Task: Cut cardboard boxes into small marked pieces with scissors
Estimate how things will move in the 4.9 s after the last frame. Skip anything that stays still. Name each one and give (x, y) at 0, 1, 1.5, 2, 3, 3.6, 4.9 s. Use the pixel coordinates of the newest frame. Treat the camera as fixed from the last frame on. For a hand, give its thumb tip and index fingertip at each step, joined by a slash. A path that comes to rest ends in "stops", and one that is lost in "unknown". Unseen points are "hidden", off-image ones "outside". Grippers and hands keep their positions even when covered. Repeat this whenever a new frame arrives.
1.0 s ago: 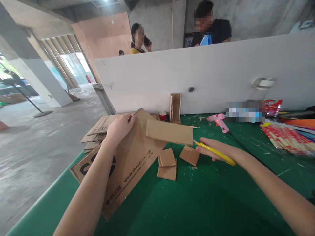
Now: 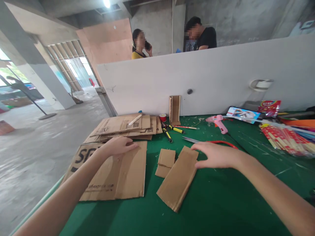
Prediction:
cardboard strip printed SF EXPRESS F4: (178, 182) (185, 147) (188, 139) (177, 156) (167, 157) (167, 157) (168, 163)
small cardboard square: (166, 158) (166, 161) (163, 157) (166, 168) (170, 175) (170, 175) hidden
small cardboard square: (163, 170) (165, 168) (162, 161) (159, 160) (162, 173) (162, 173) (150, 156)
white marker pen: (135, 120) (135, 120) (135, 120) (135, 120) (162, 125) (203, 133) (181, 153)
left hand: (138, 144)/(130, 150) (166, 176)/(168, 156) (167, 165)/(168, 152) (165, 155)/(163, 159) (150, 131)/(149, 131) (163, 168)/(158, 165) (158, 164)/(161, 165)
right hand: (196, 166)/(190, 151) (199, 156)/(191, 143) (194, 137)/(185, 135) (178, 152)/(175, 148) (176, 145)/(175, 144) (199, 125)/(193, 131) (176, 160)/(171, 150)

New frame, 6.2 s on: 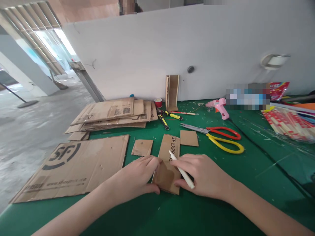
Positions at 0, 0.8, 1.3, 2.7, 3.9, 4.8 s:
white marker pen: (182, 170) (177, 173) (184, 168) (170, 154) (184, 157) (184, 148)
left hand: (158, 190)/(156, 174) (159, 191)/(157, 193) (160, 195)/(159, 196) (165, 201)/(163, 198) (164, 193)/(163, 194) (164, 194)/(161, 195)
right hand: (176, 184)/(171, 168) (171, 183)/(169, 171) (174, 175)/(173, 167) (161, 155)/(164, 159) (173, 160)/(180, 163) (174, 144)/(175, 148)

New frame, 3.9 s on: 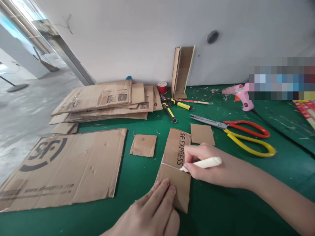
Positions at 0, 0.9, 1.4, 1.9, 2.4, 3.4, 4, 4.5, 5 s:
small cardboard square: (173, 187) (174, 187) (175, 162) (180, 155) (178, 157) (179, 154) stops
white marker pen: (202, 164) (202, 153) (205, 148) (203, 149) (194, 153) (193, 154) (193, 130) (185, 132) (185, 133)
left hand: (175, 214)/(172, 211) (175, 216)/(170, 213) (169, 177)/(169, 180) (170, 160)/(171, 166) (168, 155)/(165, 162) (170, 166)/(169, 170) (177, 172)/(174, 175) (176, 175)/(178, 177) (176, 175)/(179, 175)
right hand: (186, 168)/(195, 172) (188, 146)/(187, 150) (191, 140)/(189, 141) (190, 142)/(188, 138) (185, 156)/(183, 143) (184, 155)/(182, 144) (178, 130)/(183, 138) (170, 134)/(176, 139) (170, 135)/(174, 140)

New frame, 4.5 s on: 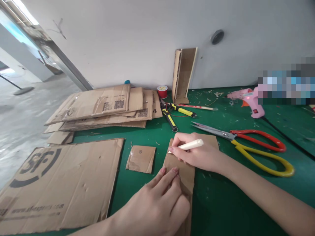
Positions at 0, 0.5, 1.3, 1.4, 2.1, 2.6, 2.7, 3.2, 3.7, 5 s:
small cardboard square: (179, 170) (179, 172) (179, 172) (179, 172) (180, 173) (178, 191) (181, 203) (181, 203) (181, 203) (195, 172)
white marker pen: (187, 146) (186, 150) hidden hidden hidden hidden hidden hidden hidden (152, 151)
small clear marker cap: hidden hidden hidden hidden hidden hidden hidden (172, 148) (171, 156) hidden
left hand: (176, 201)/(179, 201) (176, 200)/(179, 199) (176, 201)/(179, 200) (177, 202)/(179, 200) (178, 202)/(177, 203) (181, 221)/(172, 221) (165, 197)/(165, 194) (175, 158)/(175, 150) (176, 164)/(169, 157) (154, 141)/(155, 131)
right hand: (170, 148)/(176, 154) (169, 149)/(174, 154) (178, 154)/(184, 159) (182, 155)/(190, 160) (200, 136)/(210, 139) unknown

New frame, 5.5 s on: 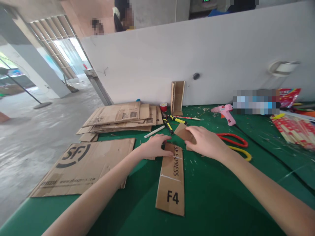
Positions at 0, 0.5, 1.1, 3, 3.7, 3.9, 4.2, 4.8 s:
red and yellow scissors: (217, 139) (217, 139) (213, 138) (203, 148) (205, 148) (205, 148) (206, 147) (207, 145)
cardboard strip printed SF EXPRESS F4: (172, 177) (170, 137) (163, 122) (167, 132) (169, 132) (169, 132) (169, 133) (173, 127)
small cardboard square: (184, 133) (175, 150) stops
left hand: (174, 154)/(172, 139) (150, 132)/(152, 126) (150, 134)/(151, 126) (159, 151)/(159, 142) (160, 152)/(159, 144) (160, 152)/(159, 144) (160, 152)/(160, 143) (162, 148)/(163, 138)
right hand: (187, 140)/(186, 130) (182, 146)/(174, 136) (227, 155)/(223, 151) (204, 159)/(204, 158) (206, 160)/(203, 158) (206, 161)/(203, 159) unknown

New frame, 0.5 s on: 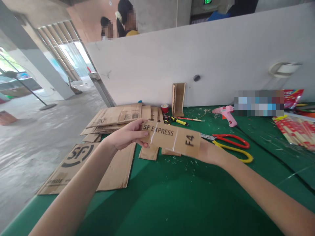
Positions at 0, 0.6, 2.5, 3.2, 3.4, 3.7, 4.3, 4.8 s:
red and yellow scissors: (214, 139) (213, 139) (203, 148) (205, 149) (205, 149) (206, 148) (207, 146) (206, 145)
cardboard strip printed SF EXPRESS F4: (171, 138) (164, 123) (168, 133) (169, 133) (170, 133) (170, 133) (173, 128) (173, 128)
left hand: (151, 133)/(153, 126) (151, 134)/(152, 127) (160, 151)/(160, 143) (161, 152)/(160, 145) (161, 152)/(160, 145) (161, 152)/(161, 144) (163, 148)/(163, 139) (164, 148)/(163, 140)
right hand: (182, 147)/(175, 137) (227, 156)/(224, 152) (204, 160)/(204, 159) (206, 161)/(204, 159) (206, 161)/(204, 159) unknown

